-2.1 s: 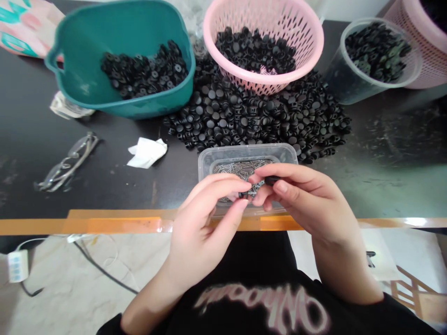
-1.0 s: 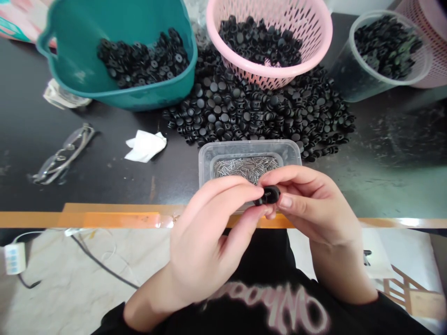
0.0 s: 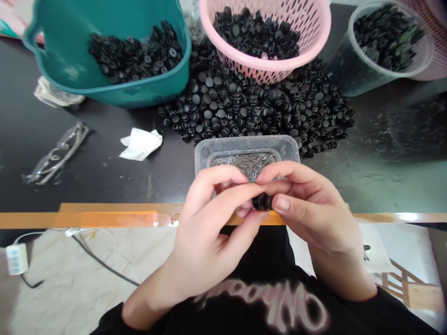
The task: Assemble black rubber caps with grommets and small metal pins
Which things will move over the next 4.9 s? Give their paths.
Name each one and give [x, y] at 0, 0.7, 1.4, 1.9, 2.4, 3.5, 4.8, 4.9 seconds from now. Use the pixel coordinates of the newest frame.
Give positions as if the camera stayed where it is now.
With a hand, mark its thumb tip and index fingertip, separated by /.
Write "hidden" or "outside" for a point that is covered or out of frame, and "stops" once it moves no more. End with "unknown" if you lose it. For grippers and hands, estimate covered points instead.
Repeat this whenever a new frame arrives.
black rubber cap: [264, 202] [259, 202] [259, 181] hidden hidden hidden hidden hidden
left hand: [252, 205]/[268, 192] [251, 204]/[268, 193] [275, 191]/[287, 162] [169, 87]/[155, 50] [157, 87]/[149, 87] [141, 63]/[142, 58] [146, 62]/[146, 59] [153, 82]/[145, 79]
right hand: [271, 203]/[265, 181] [260, 203]/[255, 185] [260, 186]/[280, 178] [240, 112]/[227, 106] [225, 49]/[232, 69] unknown

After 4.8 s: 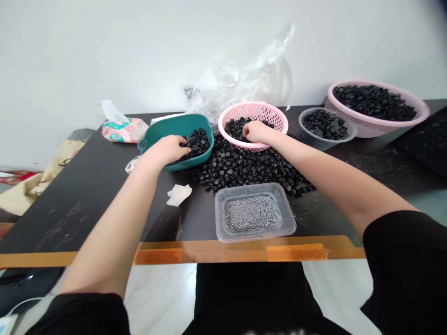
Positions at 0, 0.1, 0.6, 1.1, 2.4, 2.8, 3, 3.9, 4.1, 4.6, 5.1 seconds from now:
left hand: [191, 149]/[190, 147] [191, 157]/[187, 156] [190, 157]/[185, 157] [179, 146]/[181, 146] [249, 214]/[251, 214] [248, 218]/[251, 213] [247, 208]/[251, 210] [255, 216]/[247, 218] [253, 213]/[251, 219] [260, 222]/[262, 219] [254, 214]/[260, 210]
right hand: [240, 137]/[242, 137] [239, 138]/[242, 138] [237, 135]/[233, 140] [226, 167]/[225, 167] [255, 219]/[257, 209] [262, 212]/[255, 205] [264, 212]/[256, 202] [264, 206]/[255, 205] [263, 205]/[254, 206] [264, 213]/[258, 206] [262, 213]/[253, 204]

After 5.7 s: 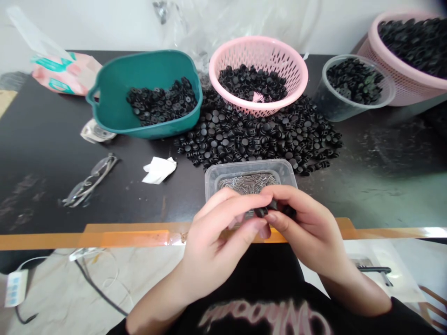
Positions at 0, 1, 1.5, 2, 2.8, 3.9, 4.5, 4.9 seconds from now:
black rubber cap: [272, 204] [268, 201] [296, 191] [258, 203] hidden hidden [263, 190] [259, 202]
black rubber cap: [288, 212] hidden hidden hidden hidden [280, 202] [273, 191] [272, 199]
black grommet: [261, 211] [253, 202] [220, 191] [216, 188] [214, 206] [246, 209] [239, 202] [243, 204]
black grommet: hidden hidden hidden [214, 207] hidden hidden [221, 213] [226, 215]
left hand: [259, 219]/[278, 201] [248, 204]/[269, 197] [216, 191]/[232, 186] [218, 196]/[225, 182] [213, 199]/[216, 202] [245, 218]/[254, 209] [239, 206]/[247, 198] [244, 209]/[248, 200]
right hand: [261, 214]/[255, 206] [271, 203]/[258, 201] [281, 178]/[287, 196] [247, 189]/[239, 202] [243, 197]/[249, 204] [247, 211]/[261, 220] [260, 197]/[245, 184] [263, 206]/[253, 189]

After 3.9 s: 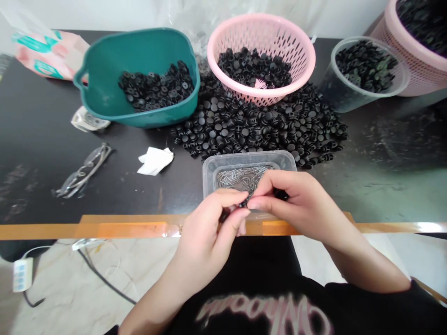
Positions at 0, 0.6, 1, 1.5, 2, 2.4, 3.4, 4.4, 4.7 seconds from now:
black rubber cap: hidden [262, 181] [258, 194] [257, 197] [266, 200] [262, 210] [264, 219] [259, 221] [255, 180]
black rubber cap: [281, 195] [273, 183] [272, 191] [271, 191] hidden hidden [299, 207] hidden hidden
black grommet: [244, 202] [237, 194] [241, 196] [248, 200] [255, 207] [257, 210] [257, 220] hidden hidden
black grommet: hidden [217, 206] [223, 208] hidden hidden hidden hidden [223, 237] [232, 209]
left hand: [242, 210]/[252, 202] [237, 198]/[245, 190] [242, 202]/[246, 192] [245, 206]/[252, 200] [261, 209]/[261, 208] [260, 218]/[269, 203] [247, 221]/[262, 207] [258, 224]/[271, 215] [253, 206]/[260, 174]
right hand: [245, 204]/[260, 213] [260, 189]/[244, 175] [262, 198]/[252, 180] [256, 207]/[256, 191] [257, 206]/[250, 201] [265, 203]/[251, 188] [261, 227]/[273, 223] [261, 221]/[261, 232] [252, 181]/[249, 183]

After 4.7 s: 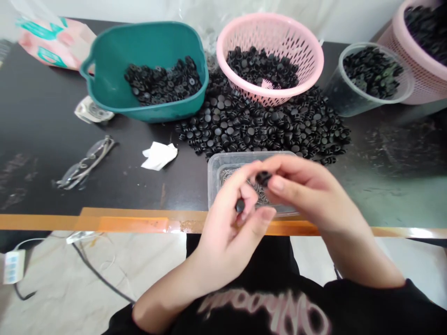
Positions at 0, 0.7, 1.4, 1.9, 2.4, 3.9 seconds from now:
black rubber cap: hidden hidden [290, 191] [280, 191] [269, 191] [263, 204]
black grommet: [240, 206] [243, 201] [246, 197] [249, 199] [246, 199] [255, 209]
left hand: [260, 204]/[269, 172] [216, 185]/[233, 182] [247, 203]/[255, 194] [249, 205]/[250, 200] [246, 206]/[249, 204] [251, 210]/[257, 206]
right hand: [261, 179]/[257, 181] [251, 181]/[249, 187] [260, 196]/[258, 200] [265, 192]/[256, 184] [268, 189]/[255, 188] [267, 207]/[266, 199]

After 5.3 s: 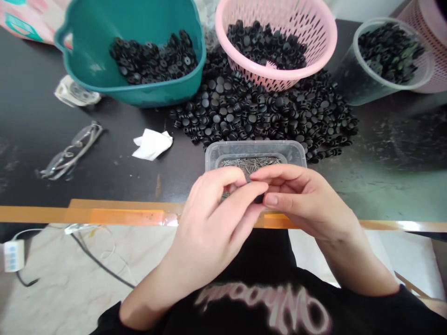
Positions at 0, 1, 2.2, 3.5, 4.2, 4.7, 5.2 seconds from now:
left hand: [253, 201]/[266, 187] [254, 202]/[269, 187] [267, 222]/[279, 197] [151, 78]/[160, 74] [169, 91]/[161, 82] [174, 86]/[167, 85] [163, 62]/[153, 66]
right hand: [263, 199]/[259, 178] [275, 202]/[278, 192] [269, 208]/[273, 195] unknown

